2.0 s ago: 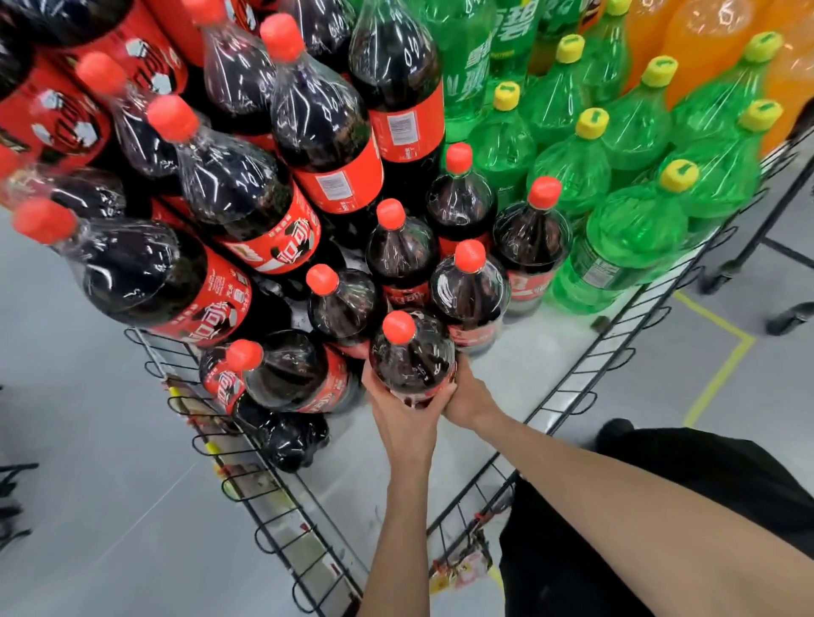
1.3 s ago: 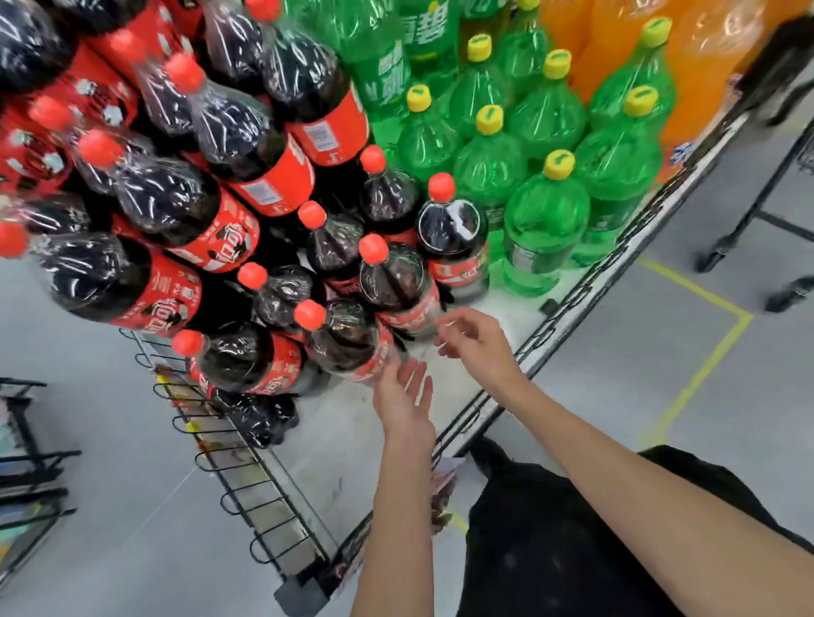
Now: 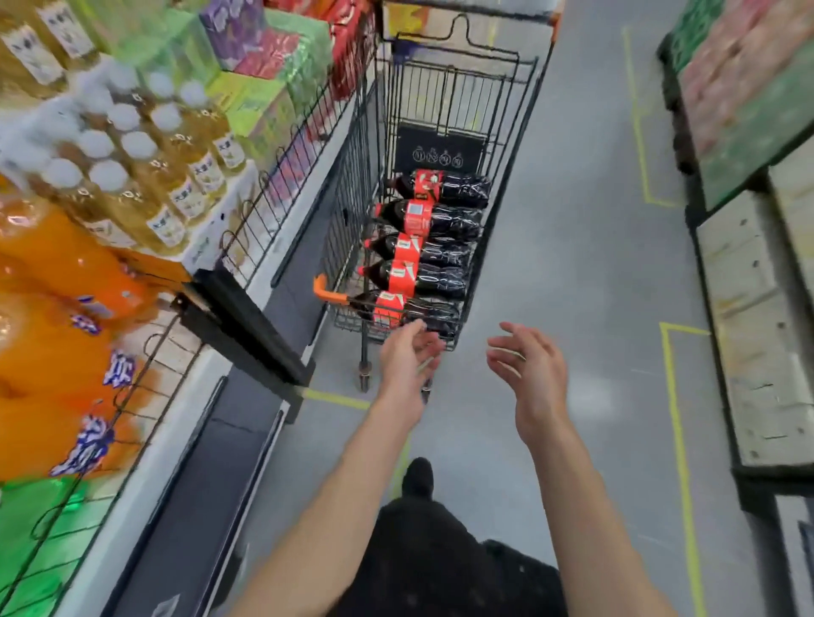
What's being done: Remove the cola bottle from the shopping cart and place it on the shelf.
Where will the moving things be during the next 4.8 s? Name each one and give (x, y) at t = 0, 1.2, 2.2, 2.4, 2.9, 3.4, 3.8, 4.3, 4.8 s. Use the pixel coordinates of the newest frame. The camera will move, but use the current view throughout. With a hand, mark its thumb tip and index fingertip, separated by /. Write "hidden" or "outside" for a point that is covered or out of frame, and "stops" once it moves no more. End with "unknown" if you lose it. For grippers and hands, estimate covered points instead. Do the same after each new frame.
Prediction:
black-capped cola bottle: (443, 187) (443, 187) (438, 183) (437, 184) (438, 179) (442, 149) (446, 130) (458, 185) (477, 314)
left hand: (422, 325)/(426, 329) (457, 151)/(466, 151) (430, 175)/(443, 202) (437, 169)/(445, 205) (450, 165)/(432, 201) (448, 139)/(444, 167) (449, 129)/(448, 144) (476, 166)/(436, 214) (479, 291)/(424, 354)
right hand: (512, 331)/(499, 328) (488, 121)/(483, 129) (451, 166)/(457, 182) (449, 167)/(454, 186) (448, 160)/(450, 180) (427, 135)/(428, 163) (412, 116)/(414, 151) (428, 174)/(410, 214) (429, 289)/(405, 363)

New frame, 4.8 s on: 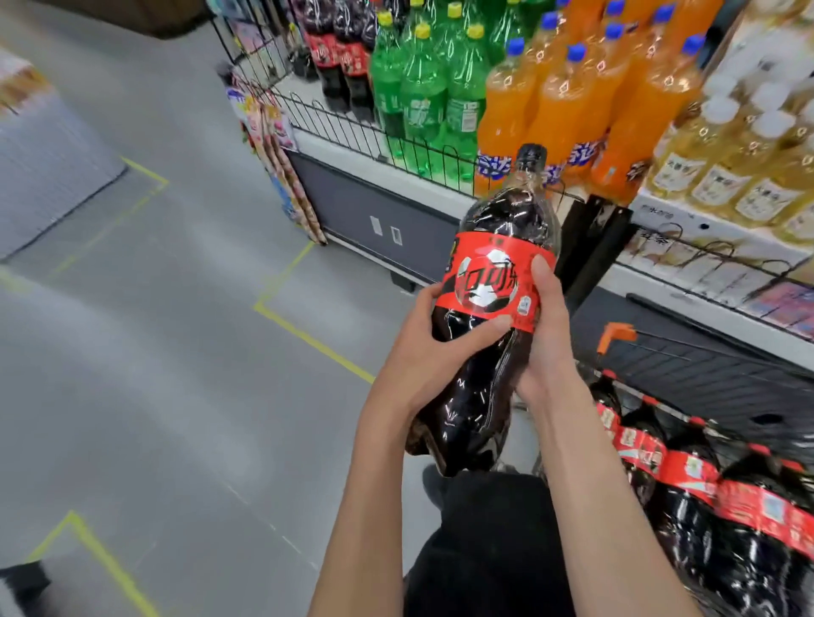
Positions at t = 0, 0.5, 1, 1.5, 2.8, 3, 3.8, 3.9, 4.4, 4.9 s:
black-capped cola bottle: (487, 312) (338, 144) (245, 45) outside (281, 15) (280, 12) (280, 17) (280, 17) hidden hidden
left hand: (513, 323)/(471, 287) (360, 162)/(340, 144) (261, 53)/(258, 57) outside (278, 59)/(302, 46) (278, 55)/(304, 41) (288, 65)/(288, 58) (298, 69)/(298, 60) (356, 166)/(352, 154) (489, 281)/(491, 275)
right hand: (516, 261)/(467, 272) (358, 116)/(343, 146) (251, 17)/(267, 57) outside (267, 31)/(301, 23) (266, 32)/(304, 23) (306, 60)/(301, 59) (314, 70)/(311, 71) (345, 191)/(343, 182) (479, 342)/(476, 329)

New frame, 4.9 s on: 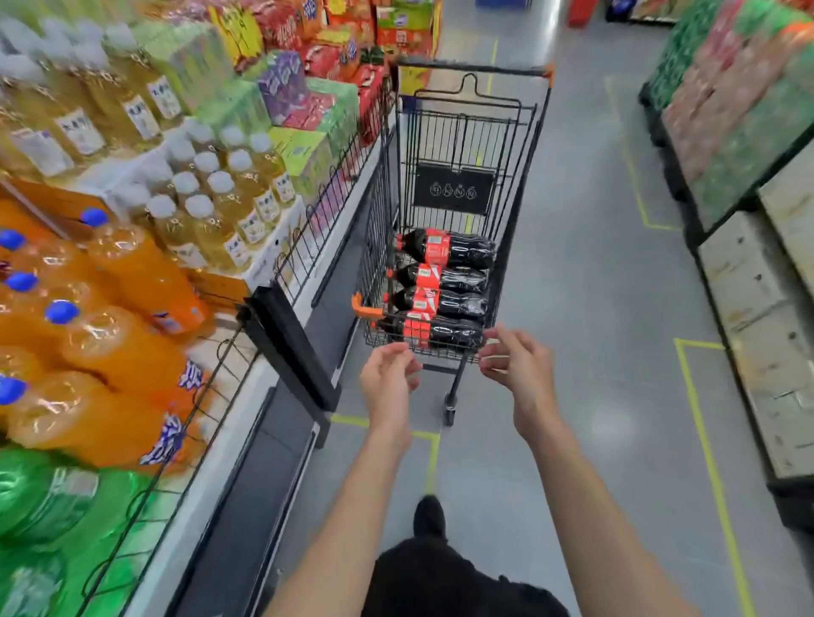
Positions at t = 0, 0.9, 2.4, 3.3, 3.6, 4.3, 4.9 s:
red-capped cola bottle: (432, 331) (432, 331) (428, 330) (442, 242) (411, 272) outside outside
left hand: (407, 357)/(408, 351) (418, 259)/(424, 272) (402, 311)/(403, 328) (407, 219)/(401, 228) (393, 267)/(390, 278) outside outside
right hand: (496, 330)/(483, 338) (469, 277)/(468, 279) (445, 347)/(446, 320) (450, 285)/(467, 259) (434, 328)/(435, 285) outside outside

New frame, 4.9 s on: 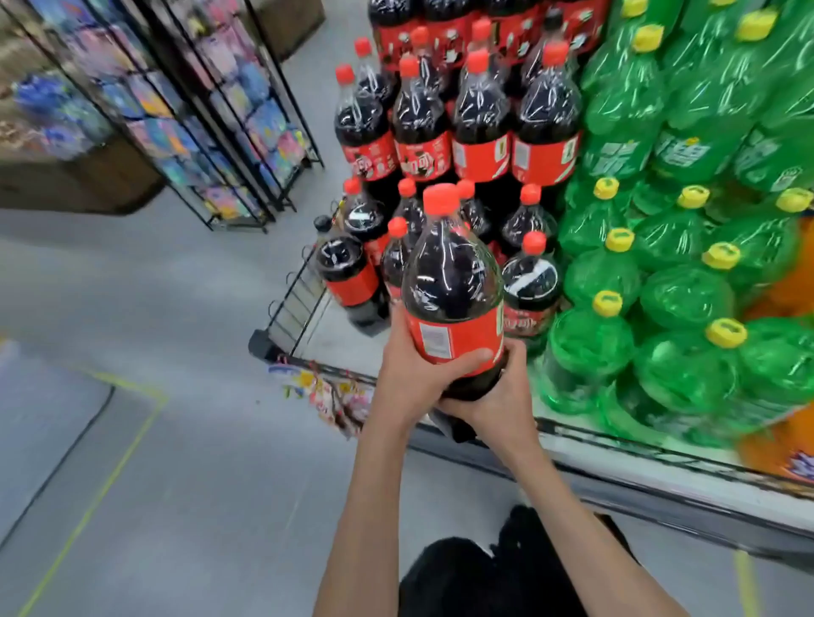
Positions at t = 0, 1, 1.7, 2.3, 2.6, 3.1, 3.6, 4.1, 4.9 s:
red-capped cola bottle: (454, 318) (503, 340) (511, 346) stops
left hand: (488, 357)/(431, 294) (511, 381)/(493, 318) (520, 389)/(500, 326) (533, 409)/(513, 388) outside outside outside outside outside
right hand: (435, 403)/(484, 348) (477, 385)/(521, 367) (502, 391)/(529, 390) (603, 435)/(610, 428) outside outside unknown

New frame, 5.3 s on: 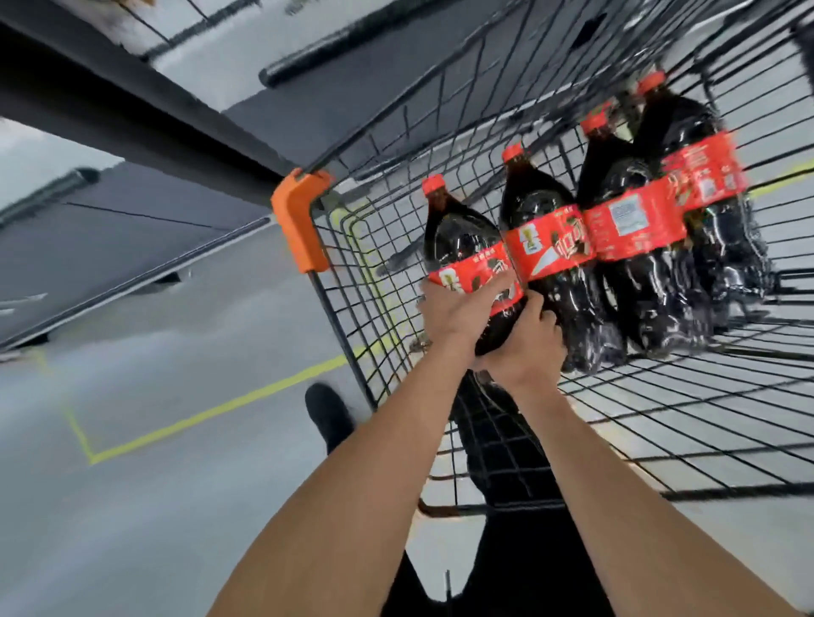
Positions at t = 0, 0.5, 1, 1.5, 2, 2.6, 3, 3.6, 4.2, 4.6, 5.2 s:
red-capped cola bottle: (476, 280) (415, 307) outside outside outside outside outside outside outside outside outside
left hand: (514, 268)/(445, 279) (469, 359)/(359, 301) outside unknown
right hand: (469, 361)/(530, 298) (401, 439)/(491, 353) outside outside outside outside outside outside outside outside outside

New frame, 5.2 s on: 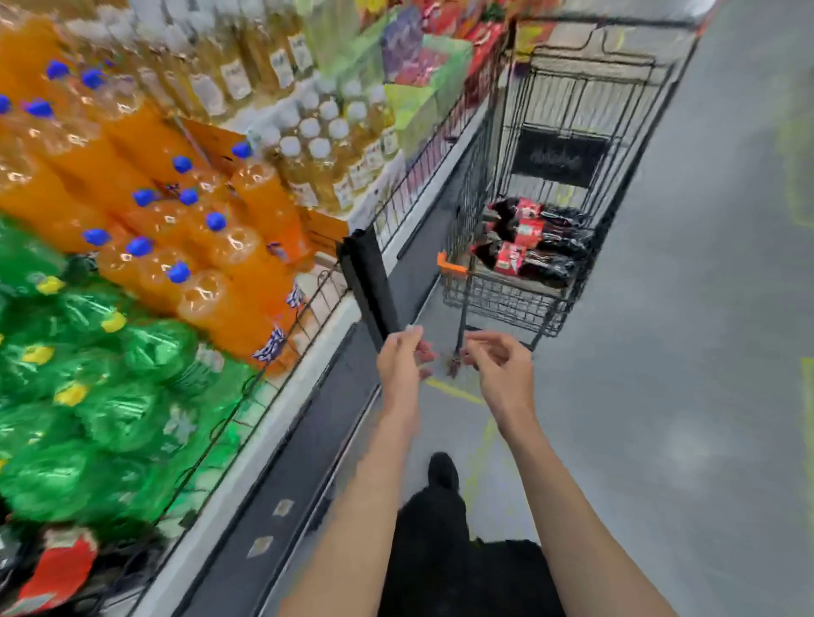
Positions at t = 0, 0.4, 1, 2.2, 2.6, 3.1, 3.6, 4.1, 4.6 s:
red-capped cola bottle: (524, 263) (524, 263) (524, 263) (515, 262) (512, 239) (483, 250) (389, 498) outside outside
left hand: (419, 334)/(421, 340) (515, 233)/(522, 240) (530, 198)/(534, 208) (529, 239)/(507, 269) (528, 229)/(505, 238) (512, 230)/(464, 251) (412, 459)/(348, 524) outside outside
right hand: (471, 350)/(468, 344) (560, 262)/(559, 256) (563, 211)/(564, 209) (531, 272)/(532, 258) (534, 253)/(531, 235) (519, 273)/(496, 244) (468, 527)/(399, 459) outside outside

